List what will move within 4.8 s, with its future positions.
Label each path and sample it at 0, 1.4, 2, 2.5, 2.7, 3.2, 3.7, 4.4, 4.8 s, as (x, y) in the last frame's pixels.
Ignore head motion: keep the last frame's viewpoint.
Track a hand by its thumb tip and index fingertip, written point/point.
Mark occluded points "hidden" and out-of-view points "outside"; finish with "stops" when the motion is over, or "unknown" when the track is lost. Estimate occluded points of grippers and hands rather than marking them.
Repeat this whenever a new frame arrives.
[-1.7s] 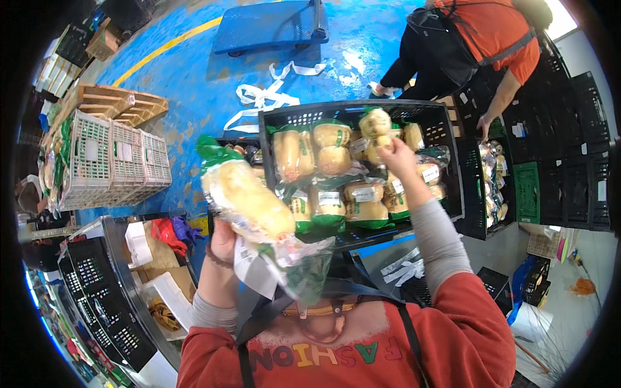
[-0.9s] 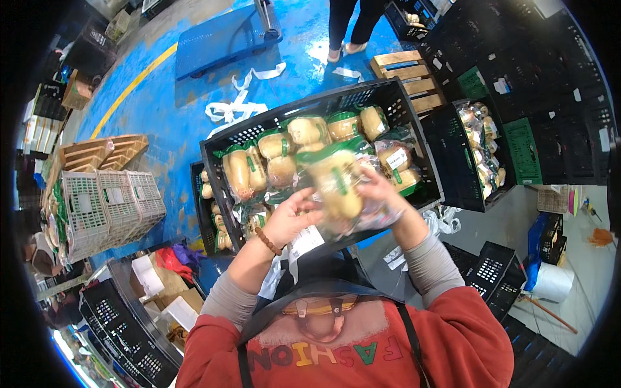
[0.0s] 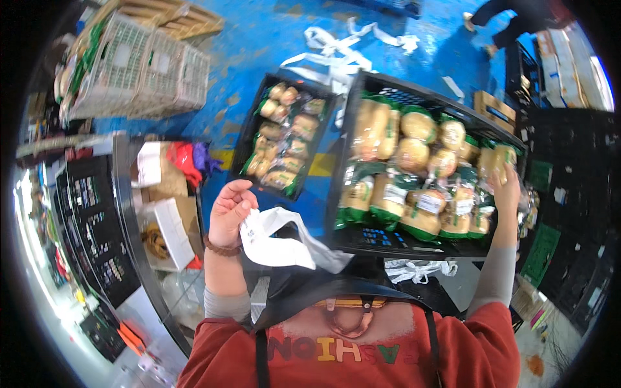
long white label backing strip: (286, 238) (232, 240) (234, 242) (209, 256) (192, 258) (221, 269) (389, 207) (384, 180) (378, 177)
green-trimmed bag of two potatoes: (279, 179) (286, 174) (281, 174) (254, 169) (230, 178) (448, 215) (495, 159) (472, 148) (477, 156)
green-trimmed bag of two potatoes: (446, 147) (446, 147) (446, 147) (446, 147) (446, 147) (446, 147) (446, 147) (439, 145) (433, 145)
left hand: (247, 204)/(247, 184) (197, 262)/(198, 257) (201, 263)/(201, 258) (189, 263)/(188, 253) (171, 255)/(169, 242) (199, 246)/(198, 228) (435, 178)/(423, 165) (438, 165)/(424, 152) (430, 164)/(418, 152)
right hand: (496, 173)/(505, 162) (273, 178)/(277, 181) (268, 177)/(273, 176) (258, 173)/(266, 170) (245, 180)/(253, 184) (467, 253)/(461, 235) (500, 178)/(493, 177) (459, 175)/(462, 165) (499, 169)/(514, 162)

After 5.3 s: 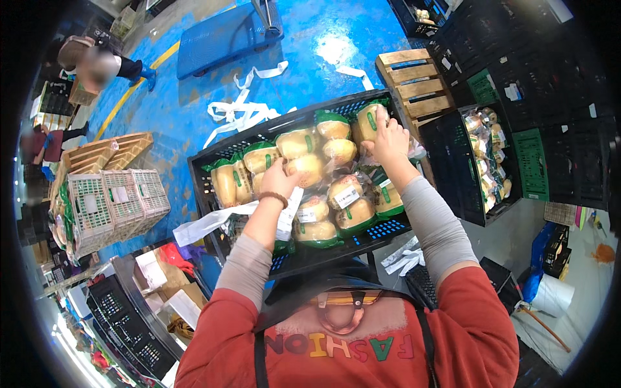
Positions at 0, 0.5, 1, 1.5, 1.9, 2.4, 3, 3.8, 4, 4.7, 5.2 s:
long white label backing strip: (247, 211) (268, 210) (251, 213) (215, 277) (208, 311) (213, 270) (249, 283) (242, 271) (242, 268) (250, 211) (254, 251)
white printed sticker: hidden hidden hidden hidden hidden hidden (244, 272) (224, 200) (236, 194) (232, 193) (229, 192)
left hand: (302, 172)/(286, 161) (342, 150)/(329, 148) (314, 163)/(308, 163) (179, 249)/(183, 237) (164, 292)/(164, 279) (202, 259)/(183, 239) (252, 277)/(250, 268) (242, 272)/(243, 266) (242, 269)/(242, 263) (232, 192)/(233, 186) (260, 235)/(259, 230)
right hand: (368, 145)/(382, 107) (360, 143)/(379, 107) (359, 141)/(368, 113) (305, 178)/(297, 161) (287, 199)/(282, 180) (223, 261)/(216, 252) (254, 270)/(253, 267) (223, 195)/(219, 199) (229, 189)/(226, 190) (254, 207)/(248, 195) (269, 235)/(270, 229)

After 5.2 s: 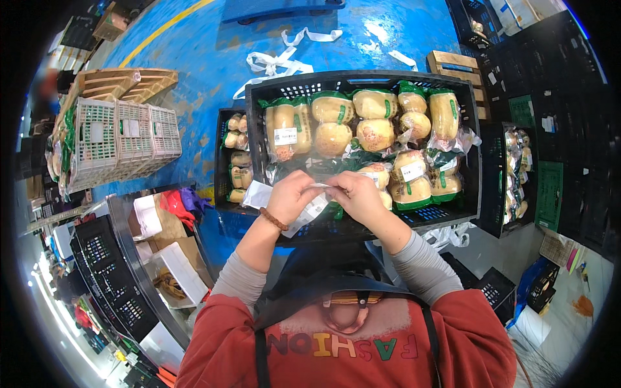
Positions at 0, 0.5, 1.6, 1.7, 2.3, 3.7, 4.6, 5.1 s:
long white label backing strip: (306, 209) (294, 196) (324, 163) (325, 162) (300, 154) (287, 127) (301, 126) (333, 148)
white printed sticker: (319, 186) (312, 170) (346, 132) (347, 133) (336, 134) stops
left hand: (319, 191)/(316, 185) (308, 180)/(303, 174) (338, 132)/(331, 137) (338, 132)/(332, 137) (313, 130)/(301, 131) (365, 153)/(374, 142) (357, 143)/(362, 129) (376, 145)/(376, 141)
right hand: (330, 193)/(331, 186) (325, 170)/(326, 163) (358, 157)/(366, 154) (359, 158)/(367, 154) (349, 148)/(346, 132) (381, 136)/(381, 139) (377, 155)/(384, 142) (398, 150)/(393, 146)

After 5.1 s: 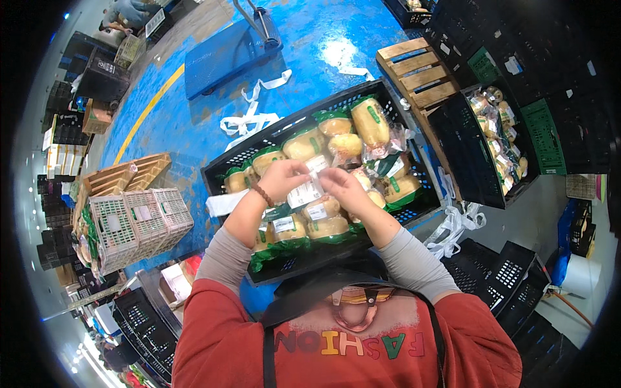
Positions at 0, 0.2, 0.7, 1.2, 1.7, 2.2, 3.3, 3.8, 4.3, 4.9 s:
long white label backing strip: (272, 197) (257, 192) (265, 160) (272, 147) (265, 173) (260, 192) (270, 189) (261, 192) (266, 206) (331, 161)
white printed sticker: hidden (341, 169) (378, 141) (379, 129) stops
white printed sticker: hidden hidden hidden hidden (348, 159) (376, 168) (359, 139) (355, 141) stops
left hand: (308, 181)/(308, 177) (336, 169)/(334, 163) (345, 151)/(335, 147) (351, 159)/(346, 155) (340, 166)/(333, 163) (331, 207)/(327, 198) (353, 145)/(354, 136) (346, 151)/(347, 137) (259, 207)/(253, 199) (220, 196)/(225, 187)
right hand: (323, 180)/(322, 177) (343, 179)/(345, 175) (381, 145)/(382, 150) (374, 142)/(380, 132) (354, 169)/(355, 161) (378, 171)/(374, 172) (379, 158)/(384, 161) (353, 157)/(353, 135) (324, 213)/(322, 201) (484, 135)/(481, 120)

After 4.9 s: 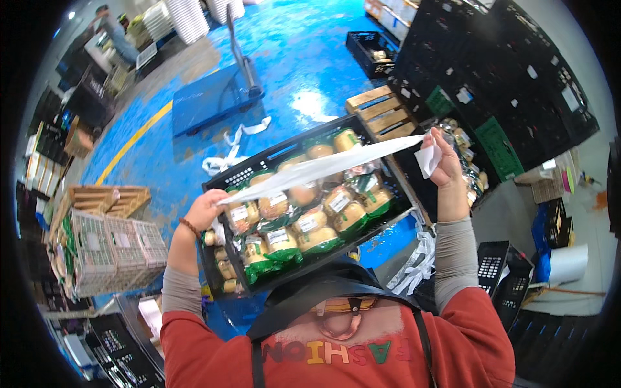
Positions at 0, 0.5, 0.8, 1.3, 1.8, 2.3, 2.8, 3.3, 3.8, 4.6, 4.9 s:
long white label backing strip: (325, 167) (418, 177) (472, 200) (476, 217) (458, 236) (432, 266) hidden hidden hidden hidden hidden
left hand: (224, 204)/(228, 197) (284, 175)/(281, 171) (379, 148)/(383, 139) (459, 191)/(460, 187) (460, 243)/(456, 222) (429, 256)/(429, 248) (337, 188)/(332, 169) (334, 182)/(334, 165) (309, 206)/(300, 184) (232, 250)/(222, 245) (229, 250)/(230, 252)
right hand: (437, 138)/(433, 130) (517, 193)/(515, 190) (546, 232)/(545, 228) (492, 229)/(498, 213) (463, 231)/(462, 225) (454, 267)/(460, 263) (395, 190)/(395, 176) (354, 179)/(346, 163) (335, 190)/(330, 170) (398, 192)/(400, 183) (389, 180)/(390, 172)

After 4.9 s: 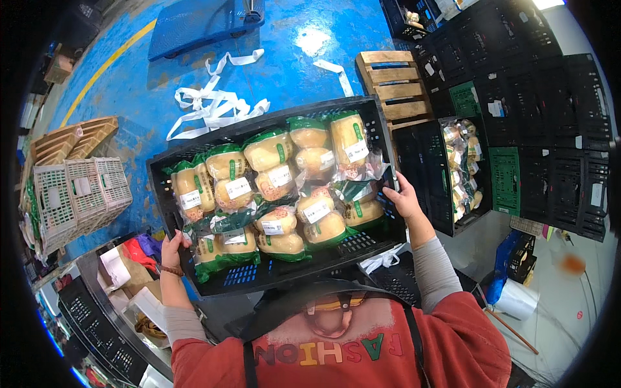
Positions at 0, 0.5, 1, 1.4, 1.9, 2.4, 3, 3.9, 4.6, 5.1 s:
black plastic crate: (279, 194) (283, 192) (348, 172) (416, 153) (432, 120) (411, 59) (403, 24) outside outside outside
left hand: (180, 232)/(181, 233) (180, 240)/(181, 244) (225, 238)/(224, 243) (315, 146)/(310, 149) (352, 71)/(348, 70) (314, 23)/(311, 25) (288, 3)/(288, 12) outside outside outside
right hand: (385, 188)/(389, 177) (379, 185)/(380, 178) (436, 165)/(435, 160) (476, 180)/(476, 177) (480, 172)/(482, 171) (477, 100)/(476, 101) (463, 33)/(462, 39) unknown

